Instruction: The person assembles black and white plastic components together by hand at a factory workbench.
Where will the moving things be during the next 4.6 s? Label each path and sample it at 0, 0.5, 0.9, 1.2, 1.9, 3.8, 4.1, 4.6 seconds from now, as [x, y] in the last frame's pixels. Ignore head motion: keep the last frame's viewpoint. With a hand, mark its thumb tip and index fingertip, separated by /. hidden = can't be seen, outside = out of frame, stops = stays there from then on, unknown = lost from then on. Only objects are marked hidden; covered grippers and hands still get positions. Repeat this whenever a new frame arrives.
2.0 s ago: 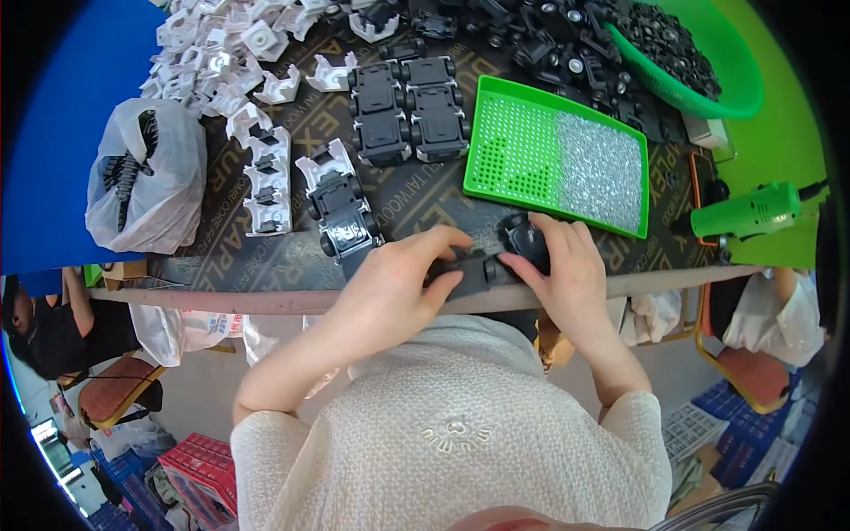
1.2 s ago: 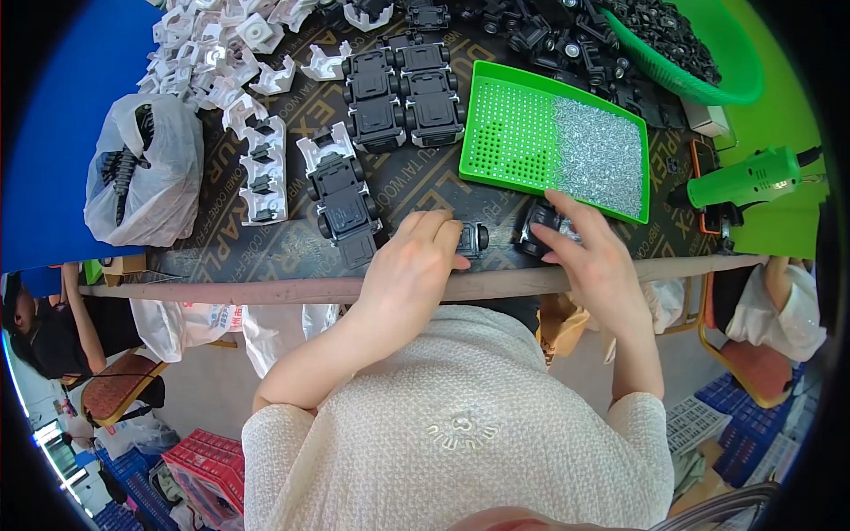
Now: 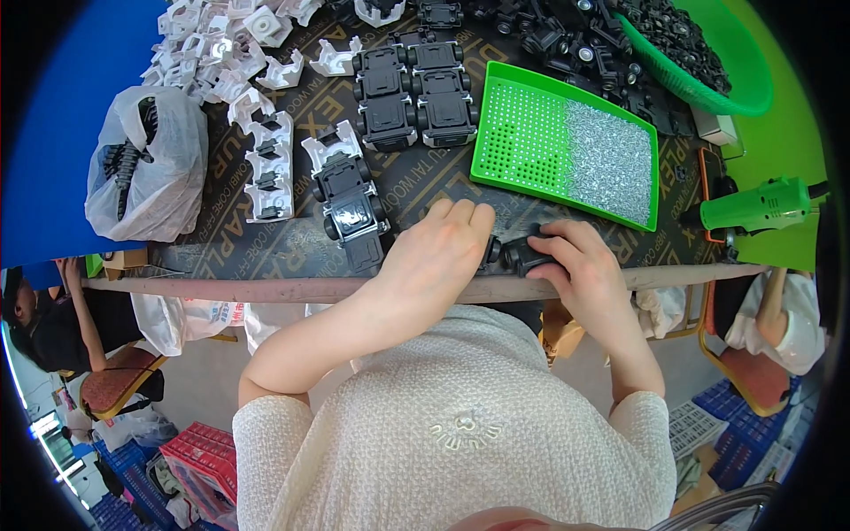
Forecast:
black wheeled toy chassis: [487, 251] [249, 202] [270, 198] [273, 194] [275, 192] [305, 211] stops
black wheeled toy chassis: [529, 254] [527, 257] [523, 254] [524, 254] [520, 254] [331, 149] [330, 148] [325, 152]
left hand: [455, 259]/[469, 236] [245, 226]/[230, 202] [266, 219]/[258, 185] [269, 214]/[261, 179] [267, 211]/[261, 181] [324, 259]/[304, 208] [321, 255]/[307, 208] [315, 255]/[306, 208]
right hand: [531, 280]/[533, 240] [549, 276]/[544, 241] [549, 271]/[537, 238] [550, 270]/[540, 237] [550, 272]/[539, 241] [362, 153]/[347, 124] [359, 156]/[347, 127] [349, 164]/[356, 146]

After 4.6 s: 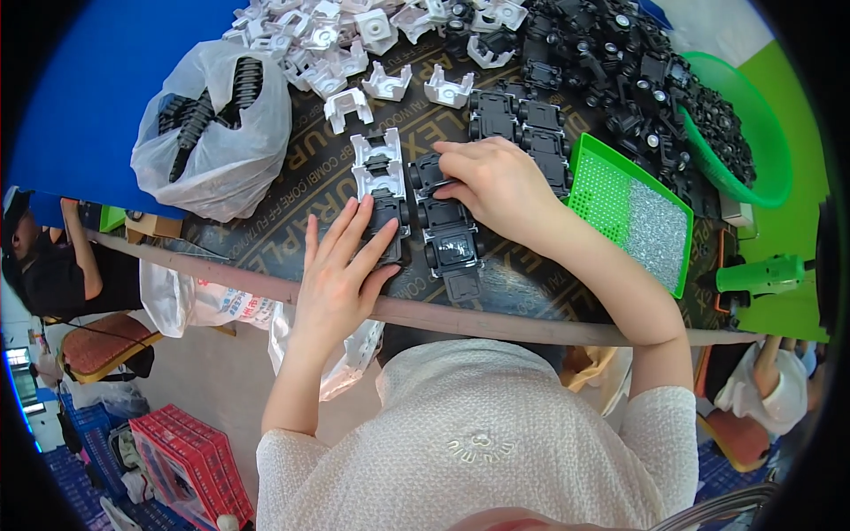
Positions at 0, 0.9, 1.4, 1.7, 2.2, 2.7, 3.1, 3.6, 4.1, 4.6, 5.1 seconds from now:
black wheeled toy chassis: hidden hidden hidden hidden [540, 71] [589, 267] [555, 289] [570, 296] [564, 302] [572, 293] [565, 299]
black wheeled toy chassis: hidden hidden hidden hidden hidden hidden hidden [532, 279] [534, 253] [535, 283] [529, 283]
right hand: [443, 191]/[456, 176] [439, 189]/[449, 170] [441, 192]/[453, 175] [442, 219]/[451, 177] [549, 89]/[545, 63] [592, 266]/[596, 241] [565, 317]/[569, 269] [574, 315]/[583, 286] [575, 314]/[581, 291] [579, 311]/[590, 291] [579, 313]/[563, 273]

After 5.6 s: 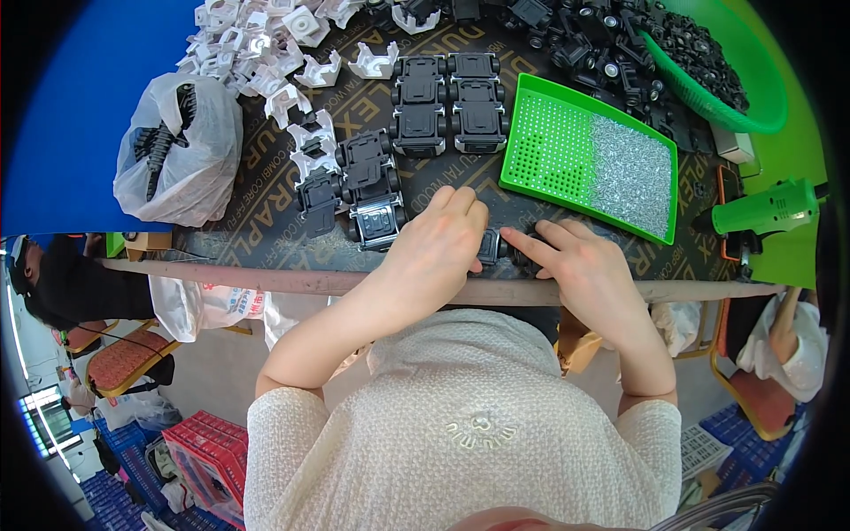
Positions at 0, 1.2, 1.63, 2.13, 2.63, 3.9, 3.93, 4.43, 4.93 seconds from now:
black wheeled toy chassis: [319, 200] [319, 200] [319, 200] [319, 200] [319, 200] [329, 190] [331, 188] [298, 147] [298, 147]
black wheeled toy chassis: [364, 147] [364, 147] [364, 147] [364, 147] [364, 147] [364, 147] [364, 147] [366, 141] [363, 83]
black wheeled toy chassis: [526, 252] [537, 253] [534, 198] [354, 77] [308, 130] [299, 135] [301, 135] [318, 88] [318, 88]
black wheeled toy chassis: [487, 247] [361, 188] [317, 163] [318, 165] [321, 166] [318, 159] [320, 159] [309, 113] [309, 113]
row of black and white toy car assemblies: [372, 189] [372, 189] [372, 189] [372, 189] [372, 189] [372, 189] [372, 189] [378, 184] [354, 117]
left hand: [467, 257]/[477, 226] [339, 223]/[341, 205] [312, 192]/[315, 165] [313, 194]/[316, 170] [328, 200]/[328, 174] [354, 194]/[319, 147] [351, 190]/[322, 147] [399, 246]/[394, 169] [512, 166]/[497, 91]
right hand: [549, 267]/[513, 230] [556, 275]/[560, 260] [554, 232]/[546, 207] [359, 95]/[359, 73] [323, 140]/[317, 126] [484, 143]/[470, 106] [491, 147]/[477, 108] [503, 175]/[502, 123] [765, 234]/[812, 296]

